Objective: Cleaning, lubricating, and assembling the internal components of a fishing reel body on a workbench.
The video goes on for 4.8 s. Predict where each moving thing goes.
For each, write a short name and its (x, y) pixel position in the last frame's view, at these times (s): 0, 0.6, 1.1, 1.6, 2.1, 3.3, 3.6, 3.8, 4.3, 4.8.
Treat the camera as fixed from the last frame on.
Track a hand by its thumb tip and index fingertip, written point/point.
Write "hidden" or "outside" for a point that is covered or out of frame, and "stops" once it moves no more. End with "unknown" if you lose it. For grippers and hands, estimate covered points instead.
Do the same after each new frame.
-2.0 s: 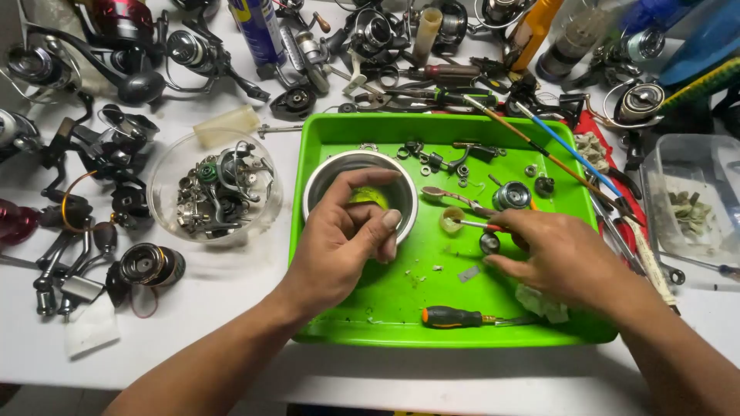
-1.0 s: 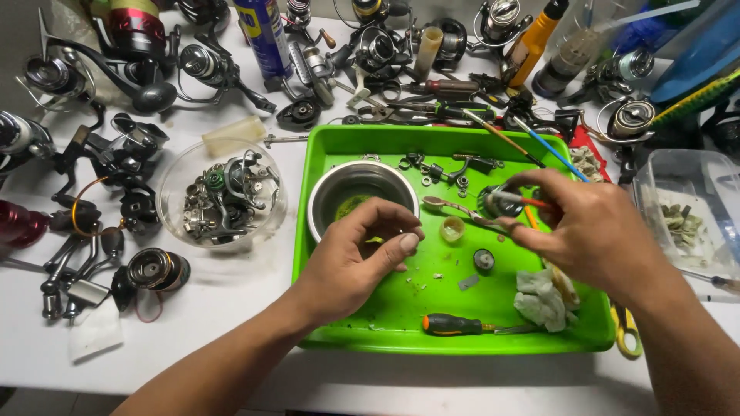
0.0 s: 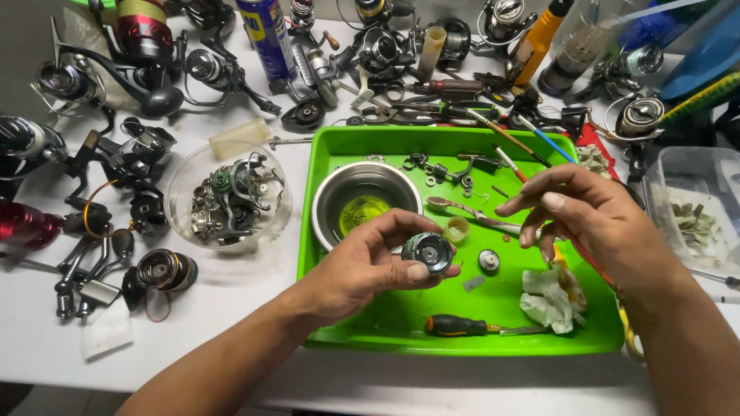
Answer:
metal reel spool: (428, 253) (416, 231) (417, 233) (418, 235) (418, 235) (423, 249) stops
red paintbrush: (561, 225) (571, 199) (533, 237) (532, 233) (532, 235) (576, 261) (576, 269) (576, 268) (579, 271) (579, 274)
left hand: (423, 271)/(436, 232) (421, 249)/(432, 207) (424, 253)/(433, 210) (425, 256)/(434, 213) (425, 258)/(433, 213) (431, 278)/(437, 227) stops
right hand: (546, 203)/(525, 197) (525, 207)/(515, 204) (495, 241)/(480, 230) (491, 240)/(480, 231) (494, 240)/(482, 232) (510, 254)/(493, 245) (503, 262)/(483, 252) (508, 258)/(489, 251) (509, 266)/(485, 258) (507, 261)/(491, 252)

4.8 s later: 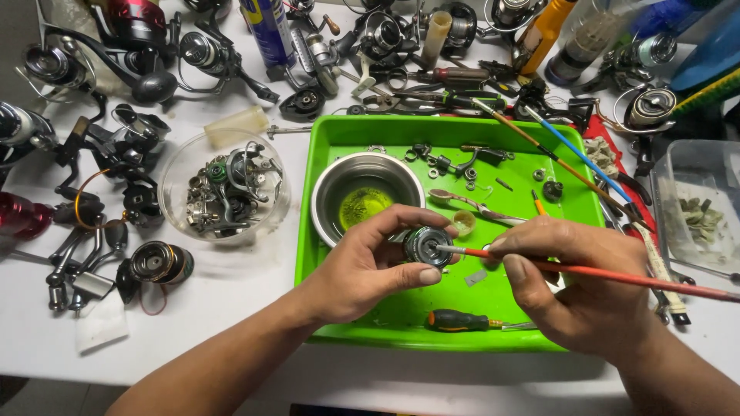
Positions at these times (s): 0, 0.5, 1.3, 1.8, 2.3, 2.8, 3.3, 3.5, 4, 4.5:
metal reel spool: (429, 247) (429, 247) (433, 253) (436, 254) (440, 258) (439, 260) (440, 262) (441, 263) (442, 266) (441, 275)
red paintbrush: (590, 273) (586, 287) (587, 263) (597, 278) (603, 269) (607, 271) (602, 321) (603, 298) (614, 291) (594, 265)
left hand: (435, 277)/(444, 225) (438, 277)/(445, 226) (430, 278)/(441, 233) (433, 272)/(455, 232) (433, 283)/(460, 231) (434, 288)/(460, 234) (438, 292)/(456, 239) (438, 293)/(456, 239) (430, 288)/(459, 242) (427, 293)/(452, 254)
right hand: (514, 258)/(497, 249) (508, 261)/(506, 274) (525, 259)/(500, 251) (529, 279)/(508, 279) (555, 274)/(525, 268) (555, 265)/(523, 256) (526, 297)/(511, 285) (545, 283)/(520, 278) (593, 289)/(544, 269) (549, 267)/(517, 264)

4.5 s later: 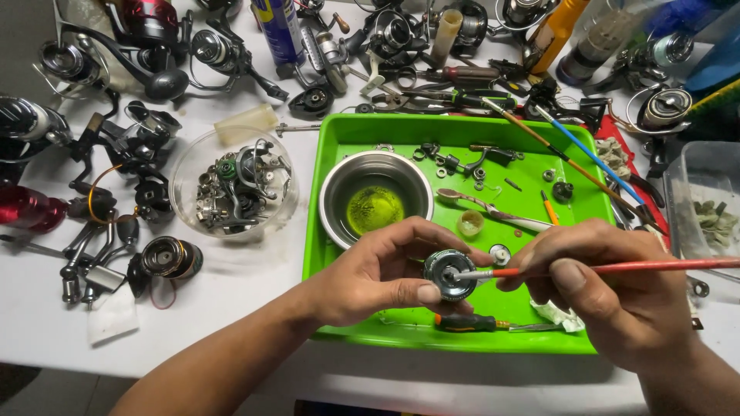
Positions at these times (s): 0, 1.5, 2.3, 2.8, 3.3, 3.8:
metal reel spool: (450, 275) (404, 275) (408, 294) (406, 291) (406, 303) (403, 297)
red paintbrush: (607, 268) (599, 202) (573, 204) (603, 195) (637, 231) (592, 264)
crumpled white tissue: (557, 314) (557, 314) (557, 314) (557, 314) (557, 314) (554, 297)
left hand: (436, 294)/(462, 254) (418, 231)/(436, 249) (433, 257)/(432, 257) (429, 251)/(436, 252) (439, 263)/(468, 250) (434, 249)/(465, 249)
right hand: (560, 269)/(528, 266) (564, 196)/(543, 212) (536, 200)/(518, 216) (576, 182)/(552, 202) (595, 202)/(565, 186) (565, 307)/(568, 286)

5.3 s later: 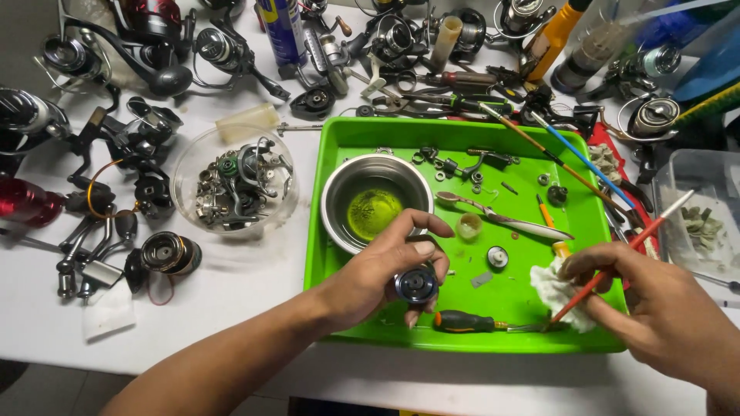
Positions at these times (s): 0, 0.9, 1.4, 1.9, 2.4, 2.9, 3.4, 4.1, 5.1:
metal reel spool: (416, 284) (434, 262) (436, 247) (427, 231) (445, 257) (453, 271) (454, 272) (445, 270) (513, 204)
red paintbrush: (619, 261) (549, 165) (531, 152) (557, 220) (544, 235) (547, 237) (550, 238) (557, 244) (557, 244)
left hand: (431, 248)/(446, 237) (442, 290)/(457, 251) (442, 279)/(439, 233) (435, 258)/(431, 212) (454, 288)/(449, 230) (460, 308)/(458, 234) (464, 312)/(456, 228) (461, 289)/(451, 226) (244, 191)/(259, 142)
right hand: (586, 301)/(572, 272) (542, 198)/(555, 157) (528, 174)/(535, 157) (560, 231)/(562, 217) (552, 247)/(555, 234) (548, 255)/(548, 216) (545, 258)/(549, 207) (443, 295)/(451, 249) (528, 226)/(513, 178)

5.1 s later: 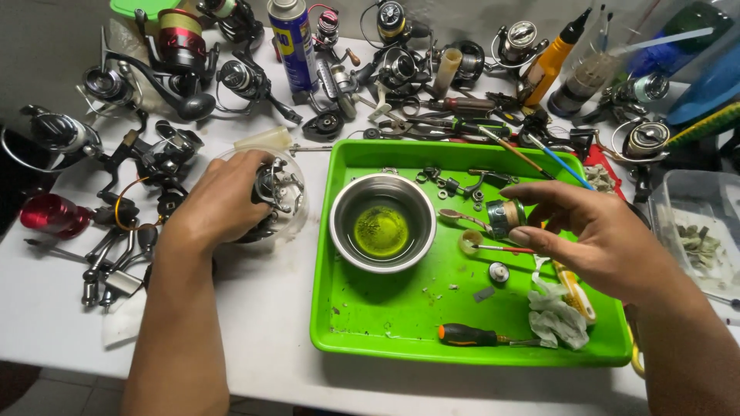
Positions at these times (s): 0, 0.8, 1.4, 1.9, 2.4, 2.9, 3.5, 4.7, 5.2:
metal reel spool: (505, 218) (534, 243) (491, 261) (466, 283) (458, 285) (453, 268) (453, 284) (460, 301) (460, 332)
red paintbrush: (526, 251) (526, 251) (526, 251) (526, 251) (526, 251) (544, 251) (595, 272) (570, 278) (556, 245)
reel body with wire bail: (268, 191) (316, 200) (415, 273) (409, 282) (410, 283) (408, 265) (413, 269) (418, 285) (424, 308)
left hand: (255, 206)/(270, 161) (325, 237)/(325, 146) (428, 309)/(447, 226) (441, 303)/(433, 233) (442, 310)/(431, 235) (446, 294)/(434, 222) (445, 307)/(443, 233) (448, 324)/(451, 247) (443, 355)/(463, 274)
right hand: (520, 239)/(505, 195) (564, 228)/(494, 228) (508, 235)/(465, 243) (477, 251)/(447, 252) (465, 256)/(432, 254) (529, 270)/(535, 248) (592, 253)/(558, 247) (534, 282)/(494, 291) (539, 257)/(510, 258)

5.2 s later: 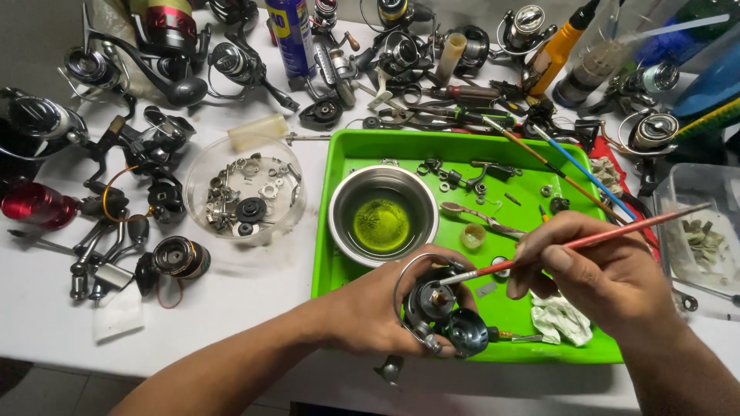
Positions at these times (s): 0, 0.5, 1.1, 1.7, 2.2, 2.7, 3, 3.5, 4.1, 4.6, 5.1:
metal reel spool: (466, 332) (464, 344) (462, 303) (460, 303) (464, 310) (462, 302) (462, 301) (462, 301) (464, 303) (462, 300) (450, 267)
red paintbrush: (576, 245) (570, 245) (514, 348) (519, 343) (605, 277) (596, 285) (598, 288) (600, 294) (603, 294) (611, 275) (625, 225)
reel body with wire bail: (428, 306) (430, 316) (422, 282) (421, 281) (422, 290) (416, 291) (415, 289) (416, 289) (418, 293) (417, 293) (407, 264)
left hand: (448, 355)/(469, 271) (444, 366)/(471, 285) (452, 328)/(459, 247) (450, 328)/(456, 243) (447, 338)/(460, 252) (445, 328)/(455, 248) (445, 326)/(452, 247) (446, 325)/(452, 247) (448, 324)/(456, 252) (444, 321)/(454, 250) (440, 295)/(432, 218)
right hand: (550, 255)/(518, 255) (548, 256)/(524, 266) (515, 388)/(495, 336) (525, 382)/(505, 329) (607, 274)/(554, 276) (565, 283)/(526, 292) (571, 282)/(531, 291) (573, 289)/(537, 305) (570, 290)/(533, 302) (635, 271)/(581, 273) (624, 220)/(570, 186)

